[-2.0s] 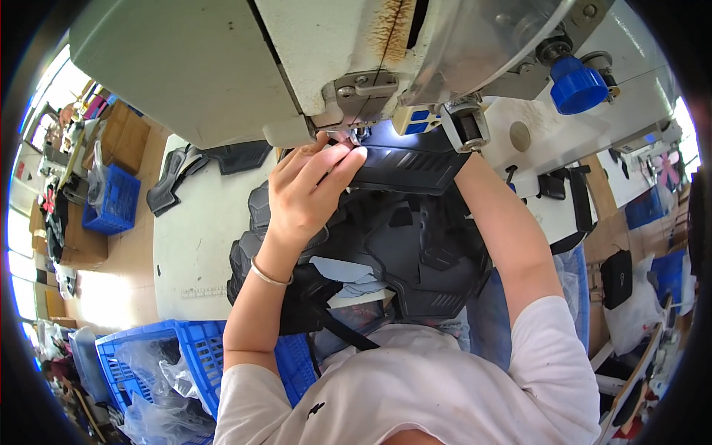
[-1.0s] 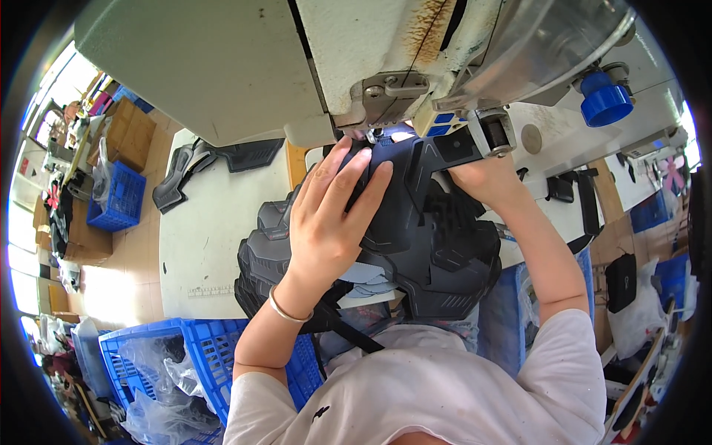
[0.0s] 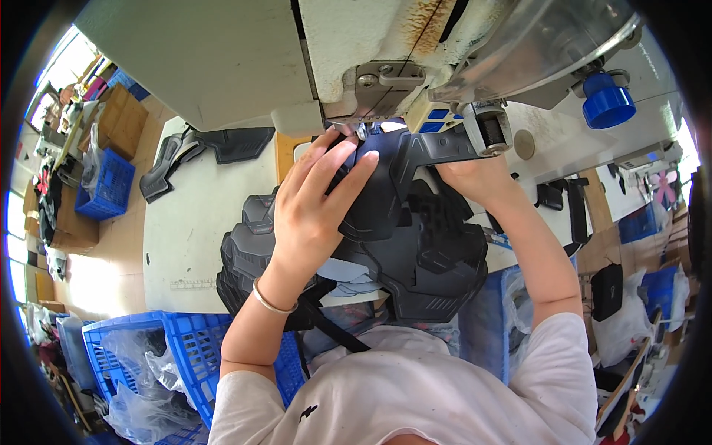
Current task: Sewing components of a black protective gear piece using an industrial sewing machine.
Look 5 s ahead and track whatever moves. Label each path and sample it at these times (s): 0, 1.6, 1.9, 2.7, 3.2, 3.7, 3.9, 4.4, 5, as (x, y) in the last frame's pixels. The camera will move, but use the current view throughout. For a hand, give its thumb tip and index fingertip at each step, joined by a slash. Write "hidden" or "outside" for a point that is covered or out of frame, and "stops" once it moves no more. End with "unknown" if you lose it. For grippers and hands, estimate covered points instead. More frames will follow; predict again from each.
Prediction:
black armor panel with zipper: (378, 178) (393, 180) (391, 177) (391, 174) (390, 177) (391, 177) (388, 176) (388, 172) (387, 169)
left hand: (348, 189)/(368, 155) (389, 203)/(407, 200) (377, 178)/(398, 176) (336, 186)/(310, 160) (356, 191)/(366, 161) (354, 180)/(364, 168) (351, 184)/(365, 165) (355, 181)/(367, 159) (360, 195)/(374, 179)
right hand: (429, 145)/(431, 135) (416, 238)/(409, 240) (413, 234)/(417, 245) (403, 215)/(407, 186) (406, 217)/(409, 187) (404, 217)/(411, 185) (401, 218)/(408, 187) (406, 212)/(412, 181) (412, 199)/(408, 181)

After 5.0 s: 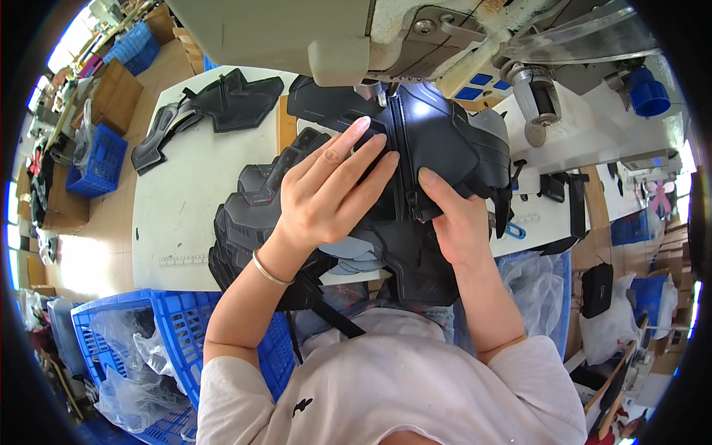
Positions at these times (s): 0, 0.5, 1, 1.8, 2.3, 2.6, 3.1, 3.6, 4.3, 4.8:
black armor panel with zipper: (400, 142) (400, 143) (399, 142) (400, 141) (402, 142) (403, 140) (405, 131) (405, 125) (402, 121) (401, 119)
left hand: (371, 169)/(388, 151) (377, 264)/(398, 260) (358, 168)/(376, 151) (368, 169)/(384, 153) (368, 168)/(382, 151) (369, 169)/(382, 151) (370, 158)/(383, 141) (368, 148)/(383, 126) (366, 162)/(378, 143) (366, 164)/(380, 147)
right hand: (424, 176)/(420, 158) (421, 173)/(414, 166) (423, 176)/(415, 169) (425, 180)/(417, 170) (423, 178)/(418, 162) (418, 183)/(419, 160) (422, 164)/(414, 154) (419, 147)/(410, 152) (416, 161)/(407, 177) (416, 157)/(410, 176)

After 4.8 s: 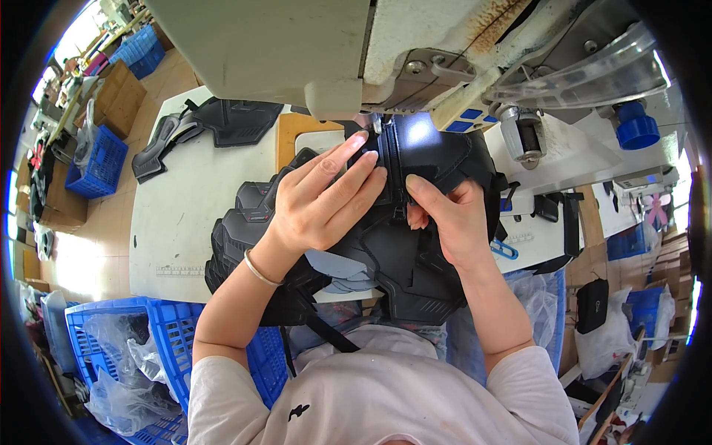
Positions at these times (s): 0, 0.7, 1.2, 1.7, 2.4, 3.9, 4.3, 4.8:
black armor panel with zipper: (397, 142) (398, 135) (400, 129) (399, 128) (400, 125) (395, 122) (395, 123) (389, 122)
left hand: (362, 185)/(375, 169) (361, 168)/(373, 153) (360, 175)/(371, 152) (361, 175)/(371, 159) (362, 171)/(373, 154) (361, 163)/(369, 149) (362, 155)/(370, 143) (359, 149)/(363, 140)
right hand: (410, 180)/(404, 198) (409, 161)/(405, 183) (404, 149)/(405, 177) (405, 154)/(403, 176) (403, 145)/(404, 178) (406, 161)/(404, 159) (410, 159)/(407, 150) (409, 154)/(406, 143)

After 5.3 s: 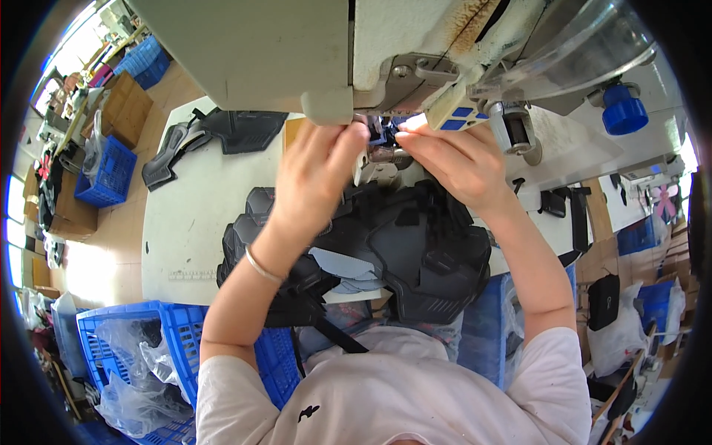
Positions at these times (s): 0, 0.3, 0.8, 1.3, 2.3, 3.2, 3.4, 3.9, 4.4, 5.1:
black armor panel with zipper: (387, 126) (386, 128) (390, 128) (388, 125) (380, 126) (360, 308) (379, 292) (406, 284) (228, 108) (233, 135)
left hand: (350, 143)/(359, 125) (349, 155)/(360, 138) (360, 164)/(372, 145) (360, 158)/(370, 142) (348, 143)/(354, 131) (288, 283)/(311, 270) (342, 283)/(337, 257) (365, 281)/(353, 256) (199, 106)/(190, 115) (336, 195)/(333, 189)
right hand: (417, 149)/(408, 140) (416, 154)/(411, 145) (417, 157)/(412, 149) (420, 156)/(408, 143) (423, 147)/(409, 139) (385, 248)/(371, 239) (393, 249)/(391, 244) (413, 228)/(409, 230) (469, 161)/(456, 161) (417, 142)/(417, 134)

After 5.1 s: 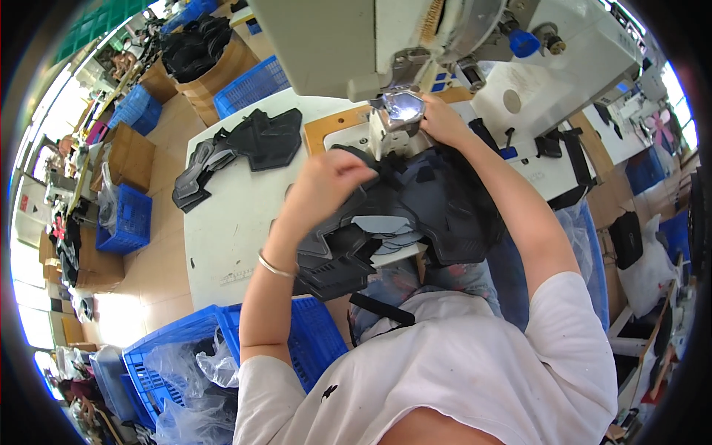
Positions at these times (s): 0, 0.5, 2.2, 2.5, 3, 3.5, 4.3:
black molded armor panel: (445, 207) (450, 209) (450, 213) (447, 223) (420, 201) (449, 205) (412, 198)
black zipper strip: hidden (465, 129) (526, 137) (423, 184) (428, 171) (443, 127) (414, 158)
left hand: (361, 171)/(357, 167) (404, 209)/(387, 182) (457, 225)/(456, 213) (435, 216)/(442, 205) (396, 150)/(389, 145) (431, 196)/(431, 182) (382, 130)/(373, 134)
right hand: (416, 120)/(414, 114) (452, 113)/(451, 124) (519, 133)/(525, 108) (420, 169)/(426, 176) (411, 144)/(418, 155) (451, 136)/(460, 126) (409, 136)/(413, 146)

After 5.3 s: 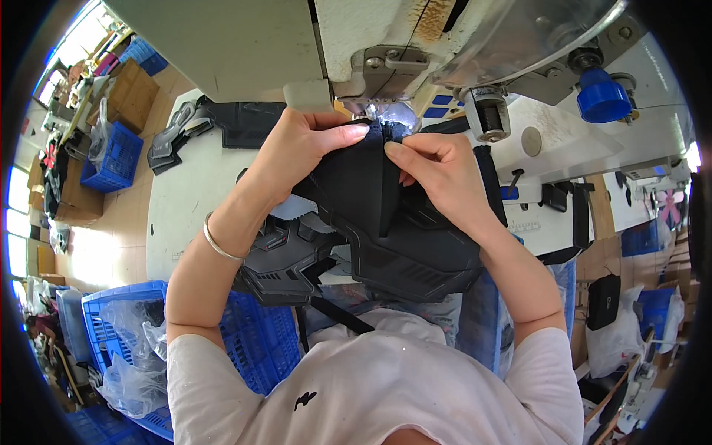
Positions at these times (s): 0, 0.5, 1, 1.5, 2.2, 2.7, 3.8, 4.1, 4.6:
black zipper strip: (388, 180) (384, 178) (383, 178) (381, 177) (386, 173) (385, 171) (392, 162) (394, 159) (396, 168)
left hand: (362, 132)/(360, 129) (361, 126)/(357, 118) (362, 127)/(359, 119) (359, 124)/(357, 116) (369, 134)/(369, 119) (369, 130)/(371, 120) (354, 137)/(346, 111) (354, 208)/(377, 169) (364, 180)/(374, 160)
right hand: (389, 150)/(392, 167) (388, 143)/(386, 158) (386, 143)/(386, 158) (384, 142)/(387, 157) (408, 129)/(420, 117) (392, 166)/(400, 127) (401, 146)/(399, 112) (434, 151)/(446, 134) (424, 209)/(414, 208)

